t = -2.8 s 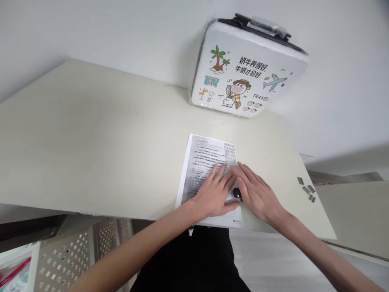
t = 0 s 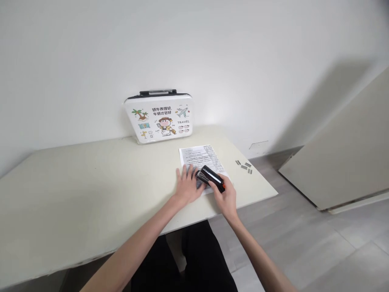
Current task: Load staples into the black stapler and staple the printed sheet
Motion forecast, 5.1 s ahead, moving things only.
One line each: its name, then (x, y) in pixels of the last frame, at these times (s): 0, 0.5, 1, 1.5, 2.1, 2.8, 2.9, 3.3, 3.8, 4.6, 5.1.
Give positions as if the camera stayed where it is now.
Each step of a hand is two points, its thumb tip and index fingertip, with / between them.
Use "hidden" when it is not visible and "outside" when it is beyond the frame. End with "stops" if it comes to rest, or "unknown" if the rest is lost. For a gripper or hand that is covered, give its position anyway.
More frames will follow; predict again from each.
black stapler: (211, 178) (213, 177) (204, 175) (175, 172) (174, 174) (174, 173) (174, 173) (173, 175) (166, 175) (174, 167) (175, 166)
short staple strip: hidden hidden hidden hidden hidden hidden hidden hidden hidden (140, 176) (148, 181)
left hand: (205, 183)/(198, 168) (203, 185)/(204, 172) (174, 180)/(178, 177) (147, 171)/(151, 171) (147, 169)/(151, 171) (138, 168)/(142, 170) (137, 168)/(142, 170) (137, 164)/(148, 168) (145, 171)/(156, 168) (147, 170)/(147, 167) (157, 178)/(155, 164)
right hand: (213, 182)/(215, 176) (214, 181)/(218, 175) (204, 177)/(207, 173) (171, 173)/(174, 169) (180, 165)/(177, 166) (181, 164)/(177, 166) (178, 166)/(175, 167) (173, 176)/(172, 172) (171, 176)/(166, 180) (181, 169)/(174, 169) (181, 170)/(174, 169)

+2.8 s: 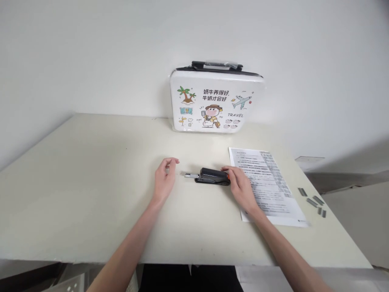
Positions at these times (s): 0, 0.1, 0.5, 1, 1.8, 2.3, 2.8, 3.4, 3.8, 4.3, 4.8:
black stapler: (213, 176) (213, 177) (212, 178) (206, 179) (218, 169) (218, 169) (224, 169) (183, 140) (174, 141) (169, 146) (170, 140)
short staple strip: hidden hidden hidden hidden (177, 173) (185, 181) (182, 182) (178, 183) (180, 183) (182, 183) (199, 195)
left hand: (174, 161)/(179, 163) (173, 160)/(178, 163) (175, 157)/(186, 163) (180, 165)/(195, 166) (186, 168)/(184, 162) (198, 182)/(196, 161) (192, 177)/(193, 168) (175, 168)/(182, 172) (176, 168)/(183, 172) (175, 167)/(184, 168) (197, 175)/(212, 181)
right hand: (230, 171)/(221, 170) (226, 173)/(219, 171) (217, 184)/(215, 178) (217, 185)/(212, 190) (231, 179)/(225, 180) (229, 180)/(225, 179) (224, 176)/(229, 172) (178, 147)/(185, 141) (171, 147)/(175, 141) (173, 155)/(173, 147) (199, 199)/(197, 196)

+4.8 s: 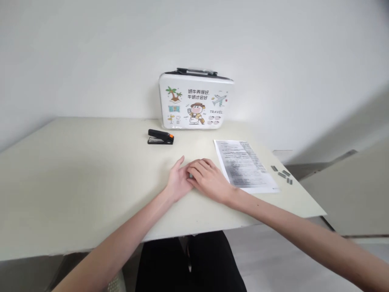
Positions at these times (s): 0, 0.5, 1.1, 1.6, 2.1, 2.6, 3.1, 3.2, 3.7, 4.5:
printed paper sheet: (243, 165) (243, 165) (243, 165) (243, 165) (243, 165) (243, 165) (243, 165) (243, 165) (227, 170) (198, 181)
short staple strip: (190, 174) (239, 173) (290, 171) hidden hidden hidden hidden hidden hidden hidden
left hand: (187, 158)/(201, 161) (198, 158)/(211, 166) (198, 157)/(208, 165) (179, 158)/(165, 160) (177, 157)/(164, 161) (177, 158)/(164, 162) (177, 158)/(164, 162) (177, 157)/(164, 162) (177, 158)/(165, 162) (177, 154)/(170, 160)
right hand: (190, 178)/(188, 176) (253, 171)/(253, 172) (290, 169)/(289, 168) (252, 178)/(247, 169) (231, 178)/(229, 164) (231, 179)/(229, 164) (237, 165)/(235, 151) (236, 160)/(235, 146) unknown

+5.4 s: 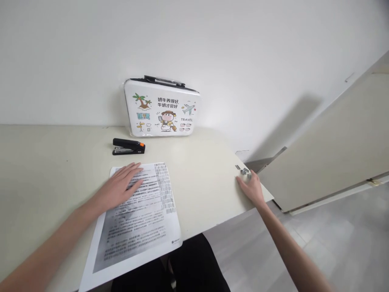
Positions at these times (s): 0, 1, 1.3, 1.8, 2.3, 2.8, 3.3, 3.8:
bunch of staple strips: (244, 172) (176, 155) (154, 155) (152, 158) (149, 159) (151, 160) stops
left hand: (142, 182)/(143, 170) (143, 186)/(144, 175) (143, 186)/(145, 174) (139, 181)/(143, 172) (137, 180)/(141, 172) (140, 186)/(139, 174) (137, 185)/(139, 175) (126, 175)/(127, 169)
right hand: (238, 176)/(249, 169) (172, 155)/(169, 152) (152, 148)/(148, 151) (154, 140)/(144, 150) (154, 143)/(146, 151) (152, 162)/(156, 153) (157, 164)/(159, 155) (177, 161)/(175, 160)

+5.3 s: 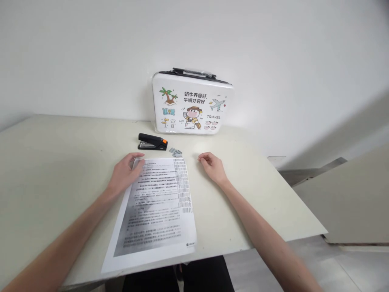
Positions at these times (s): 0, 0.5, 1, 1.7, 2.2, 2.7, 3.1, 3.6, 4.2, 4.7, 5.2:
black stapler: (153, 142) (153, 142) (153, 142) (153, 136) (213, 181) (223, 188) stops
left hand: (145, 161)/(144, 156) (144, 160)/(144, 157) (153, 144)/(151, 134) (155, 137)/(149, 132) (215, 185)/(210, 176) (225, 193)/(222, 182) (217, 195)/(210, 192) (198, 199)/(197, 192) (186, 179)/(187, 174) (173, 146)/(171, 144) (173, 146)/(168, 148)
right hand: (202, 159)/(199, 159) (202, 159)/(199, 160) (202, 159)/(198, 159) (203, 159)/(199, 158) (228, 156)/(219, 159) (227, 166)/(222, 167) (232, 164)/(225, 169) (231, 168)/(224, 173) stops

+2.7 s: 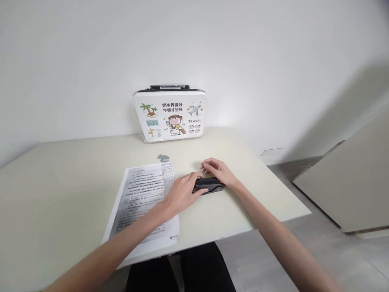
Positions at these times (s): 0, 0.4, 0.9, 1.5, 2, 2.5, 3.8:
printed paper sheet: (145, 206) (145, 206) (144, 209) (134, 207) stops
left hand: (205, 189)/(202, 180) (198, 192)/(192, 191) (179, 198)/(179, 193) (168, 182)/(170, 177) (160, 154)/(159, 153) (161, 154)/(157, 157) (163, 155)/(164, 152)

